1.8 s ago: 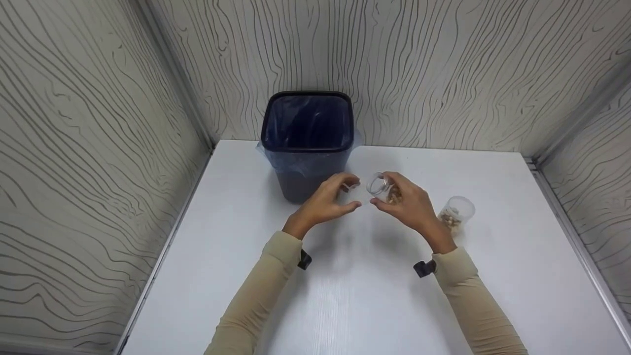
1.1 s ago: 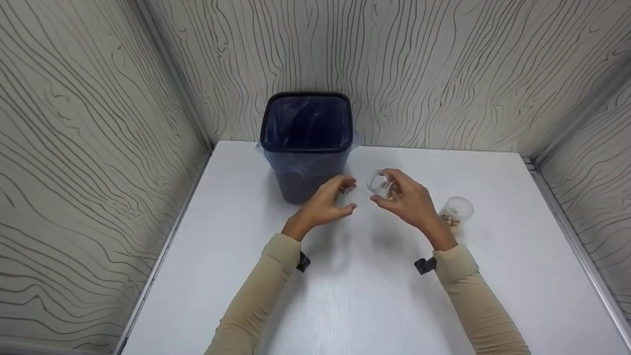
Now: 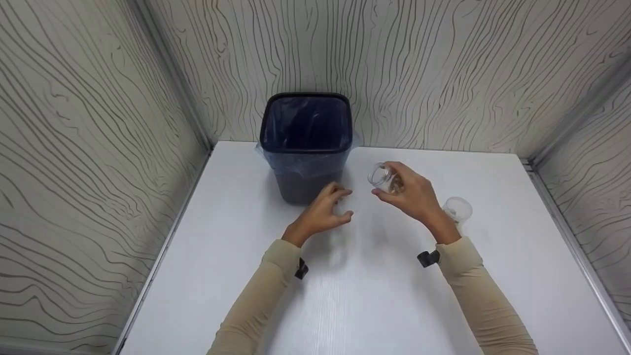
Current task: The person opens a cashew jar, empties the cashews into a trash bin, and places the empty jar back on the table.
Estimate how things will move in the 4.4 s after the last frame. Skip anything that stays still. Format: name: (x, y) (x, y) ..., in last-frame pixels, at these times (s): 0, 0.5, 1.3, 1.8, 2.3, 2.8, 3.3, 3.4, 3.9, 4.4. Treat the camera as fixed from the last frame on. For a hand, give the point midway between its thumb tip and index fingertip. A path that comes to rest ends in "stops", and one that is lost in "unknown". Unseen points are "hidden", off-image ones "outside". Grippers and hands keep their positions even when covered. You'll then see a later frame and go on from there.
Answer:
clear plastic cashew jar: (387, 182) (387, 180) (388, 175) (389, 172) (388, 168) (389, 163) (389, 160) (389, 160) (389, 156) (388, 152)
clear round jar lid: (343, 205) (343, 206) (343, 211) (344, 213) (343, 217) (345, 220) (345, 225) (345, 226) (344, 229) (345, 231)
left hand: (359, 211) (358, 214) (355, 218) (356, 221) (356, 224) (356, 228) (356, 231) (355, 232) (355, 235) (355, 239)

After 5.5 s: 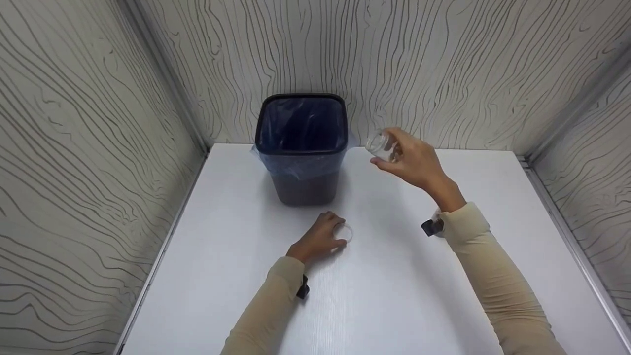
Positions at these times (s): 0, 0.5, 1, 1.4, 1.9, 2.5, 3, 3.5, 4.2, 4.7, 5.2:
clear plastic cashew jar: (385, 147) (384, 144) (383, 141) (379, 139) (376, 137) (374, 136) (373, 135) (369, 133) (365, 132) stops
left hand: (352, 239) (352, 235) (347, 229) (341, 221) (331, 215) (310, 204) (295, 198) (283, 189) (267, 173) (261, 151) (268, 135)
right hand: (385, 157) (386, 155) (384, 152) (380, 149) (377, 147) (376, 146) (374, 145) (373, 144) (367, 143) stops

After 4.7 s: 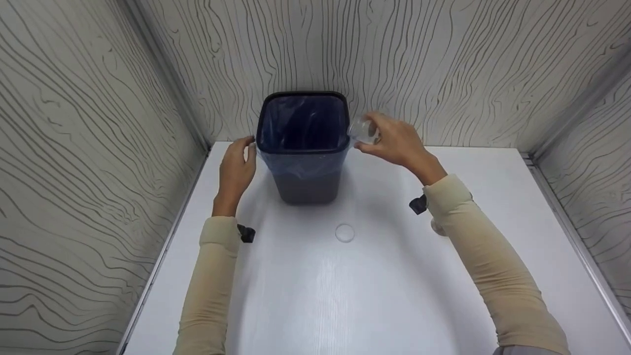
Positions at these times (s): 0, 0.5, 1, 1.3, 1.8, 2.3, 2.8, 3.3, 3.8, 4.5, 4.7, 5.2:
clear plastic cashew jar: (365, 130) (363, 130) (361, 130) (361, 130) (359, 129) (359, 127) (358, 125) stops
left hand: (262, 149) (269, 134) (277, 128) (281, 128) (284, 129) unknown
right hand: (367, 142) (365, 141) (363, 141) (362, 142) (361, 140) (362, 138) (362, 136) (361, 134) stops

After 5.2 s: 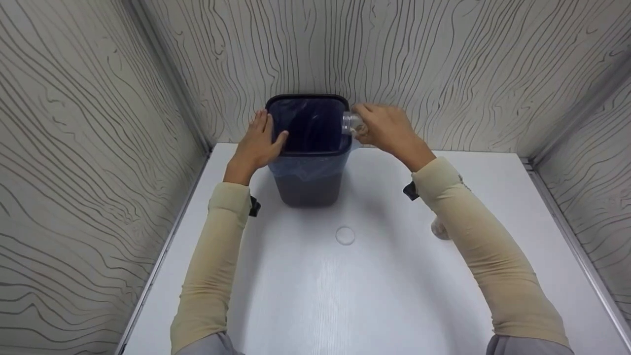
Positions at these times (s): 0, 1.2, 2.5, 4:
right hand: (364, 134) (362, 133) (361, 129) (359, 120)

